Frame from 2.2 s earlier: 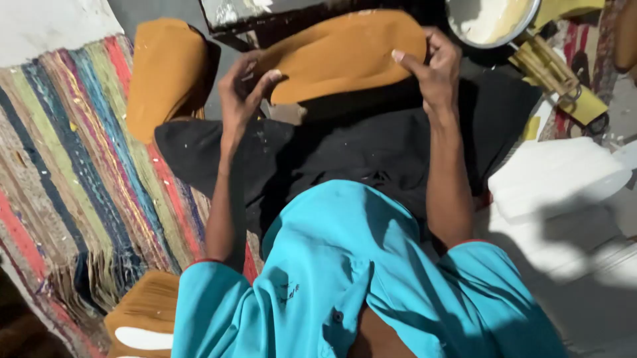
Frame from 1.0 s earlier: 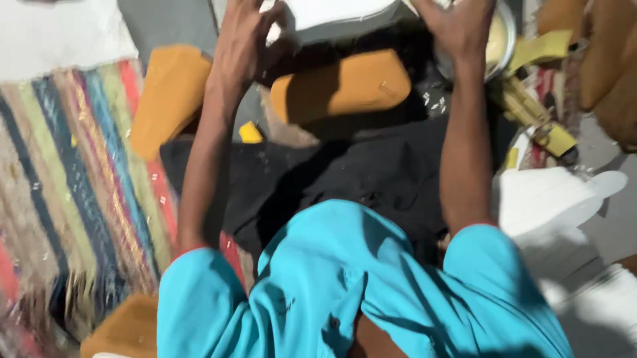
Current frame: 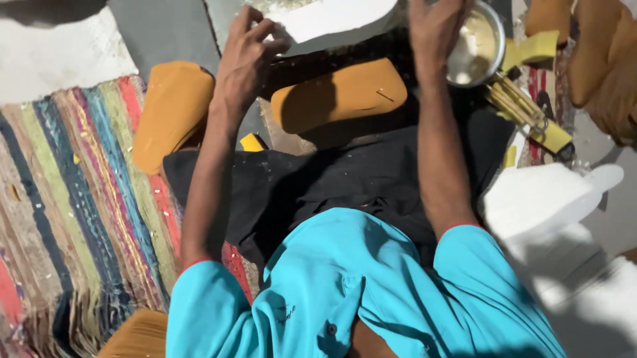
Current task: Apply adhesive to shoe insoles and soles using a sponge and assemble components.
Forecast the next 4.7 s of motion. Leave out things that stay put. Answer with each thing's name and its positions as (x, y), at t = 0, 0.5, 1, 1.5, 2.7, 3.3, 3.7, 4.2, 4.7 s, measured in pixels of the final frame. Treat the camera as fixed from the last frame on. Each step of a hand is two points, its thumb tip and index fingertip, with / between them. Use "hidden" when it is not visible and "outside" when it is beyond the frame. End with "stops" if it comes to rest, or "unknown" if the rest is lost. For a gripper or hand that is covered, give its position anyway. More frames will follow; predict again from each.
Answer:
white insole: (333, 17) (333, 17) (333, 17) (333, 17) (348, 102) (328, 95) (323, 97) (325, 100) (326, 108)
yellow sponge: (424, 18) (388, 11) (321, 72) (435, 7) hidden hidden hidden hidden hidden
right hand: (382, 5)/(387, 2) (389, 19)/(402, 5) (321, 93)/(318, 72) (421, 29)/(444, 6) (396, 96)/(411, 80) (375, 86)/(388, 84) (351, 114)/(348, 92) (347, 117)/(348, 94) (404, 120)/(409, 115)

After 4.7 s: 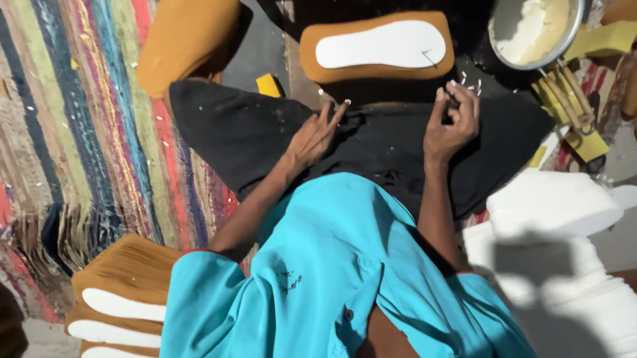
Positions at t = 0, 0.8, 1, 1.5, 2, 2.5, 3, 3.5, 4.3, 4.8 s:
tan fabric piece with white smudge: (187, 42) (190, 27) (187, 27) (329, 120) (397, 45) (387, 41) (380, 34) (385, 41) stops
left hand: (331, 128)/(344, 100) (174, 25)/(162, 14) (192, 42)/(173, 21) (313, 106)/(312, 95) (328, 78)/(327, 47) (318, 43)/(309, 27) (307, 36)/(297, 19) outside outside outside
right hand: (443, 89)/(450, 84) (341, 115)/(326, 96) (361, 117)/(354, 101) (399, 102)/(402, 76) (444, 56)/(451, 42) (424, 52)/(432, 49) (435, 42)/(459, 36) unknown

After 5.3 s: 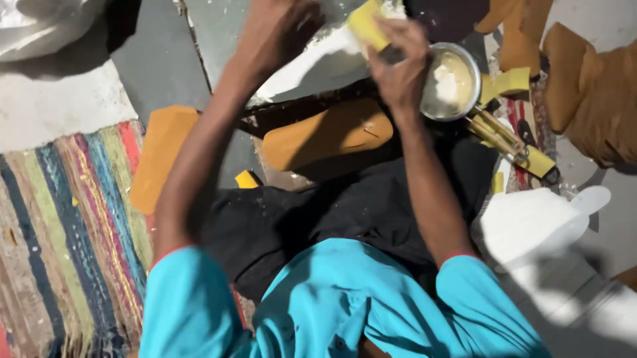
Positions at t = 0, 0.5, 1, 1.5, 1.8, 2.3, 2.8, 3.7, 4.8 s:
tan fabric piece: hidden hidden hidden hidden hidden hidden (178, 139) (178, 139) (322, 174)
white insole: (314, 64) (314, 64) (314, 64) (289, 115) (327, 125) (335, 119) (336, 114) stops
yellow sponge: (368, 25) (350, 86) (422, 36) (369, 46) hidden hidden hidden hidden hidden
right hand: (372, 37)/(384, 21) (343, 104)/(342, 82) (406, 48)/(428, 26) (350, 91)/(358, 61) (376, 122)/(386, 106) (380, 110)/(397, 96) (357, 133)/(353, 111) (385, 140)/(388, 125) (361, 163)/(361, 162)

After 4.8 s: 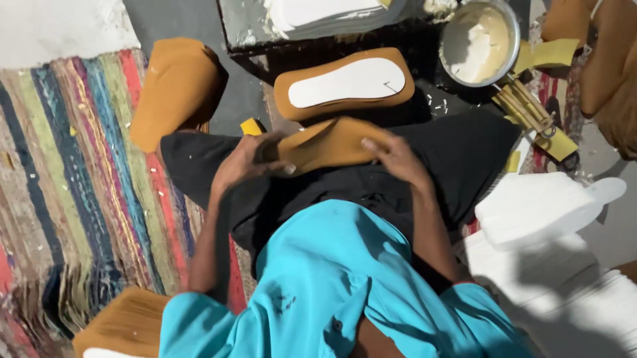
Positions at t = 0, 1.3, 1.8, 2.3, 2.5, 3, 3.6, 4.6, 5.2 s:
tan fabric piece: (326, 145) (345, 87) stops
white insole: (328, 10) (328, 10) (328, 10) (328, 10) (328, 10) (328, 10) (328, 10) (293, 75) (360, 84)
yellow sponge: hidden (392, 0) (476, 50) outside outside outside (353, 4) outside outside
left hand: (281, 169)/(281, 144) (296, 50)/(291, 14) (290, 53)/(294, 23) (288, 43)/(298, 25) (289, 43)/(297, 29) outside (273, 26)/(287, 8) (225, 106)/(217, 94) (291, 96)/(274, 68)
right hand: (366, 139)/(365, 139) (403, 0)/outside (488, 46)/(480, 48) outside outside (385, 8)/outside (353, 37)/(353, 10) (371, 61)/(380, 34) (408, 79)/(423, 60)

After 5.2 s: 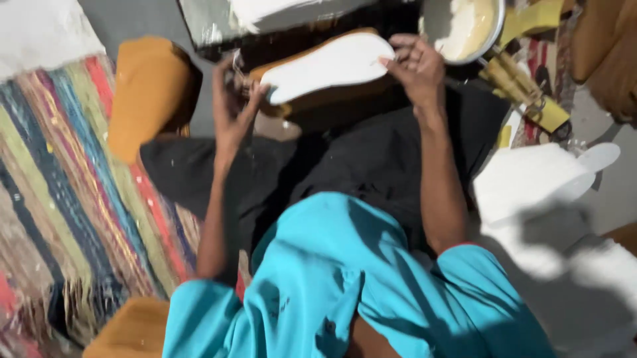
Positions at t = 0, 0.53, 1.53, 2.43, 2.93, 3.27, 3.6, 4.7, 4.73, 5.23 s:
tan fabric piece: hidden hidden (156, 98) (150, 70) (214, 158) (317, 158) (327, 68) (315, 74) stops
yellow sponge: outside outside outside outside hidden hidden hidden outside outside (457, 5)
left hand: (262, 86)/(240, 57) (272, 87)/(252, 65) (277, 103)/(289, 69) (153, 79)/(148, 70) (262, 163)/(289, 144) (287, 169)/(284, 132) (273, 73)/(259, 54) (262, 27)/(260, 10) (261, 27)/(258, 9) (253, 32)/(246, 3)
right hand: (385, 58)/(399, 36) (376, 76)/(374, 71) (343, 99)/(340, 76) (348, 123)/(348, 111) (331, 159)/(336, 122) (348, 154)/(351, 144) (381, 66)/(385, 61) outside outside (447, 20)/(456, 9)

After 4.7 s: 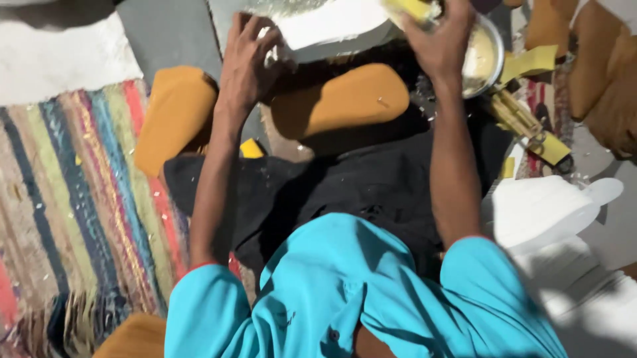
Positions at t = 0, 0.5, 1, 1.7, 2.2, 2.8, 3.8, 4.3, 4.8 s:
white insole: (333, 22) (333, 22) (333, 22) (333, 22) (333, 22) (333, 22) (341, 52) (371, 59) (367, 78)
yellow sponge: (410, 9) (455, 52) (348, 5) (339, 27) (370, 61) (448, 10) outside stops
left hand: (283, 60)/(282, 45) (276, 65)/(273, 40) (282, 74)/(287, 63) unknown
right hand: (409, 21)/outside (451, 59)/(460, 51) (350, 32)/(346, 9) (349, 40)/(361, 18) (356, 77)/(357, 51) (441, 26)/(462, 2) (407, 46)/(411, 11) (432, 71)/(453, 57) (416, 84)/(438, 70)

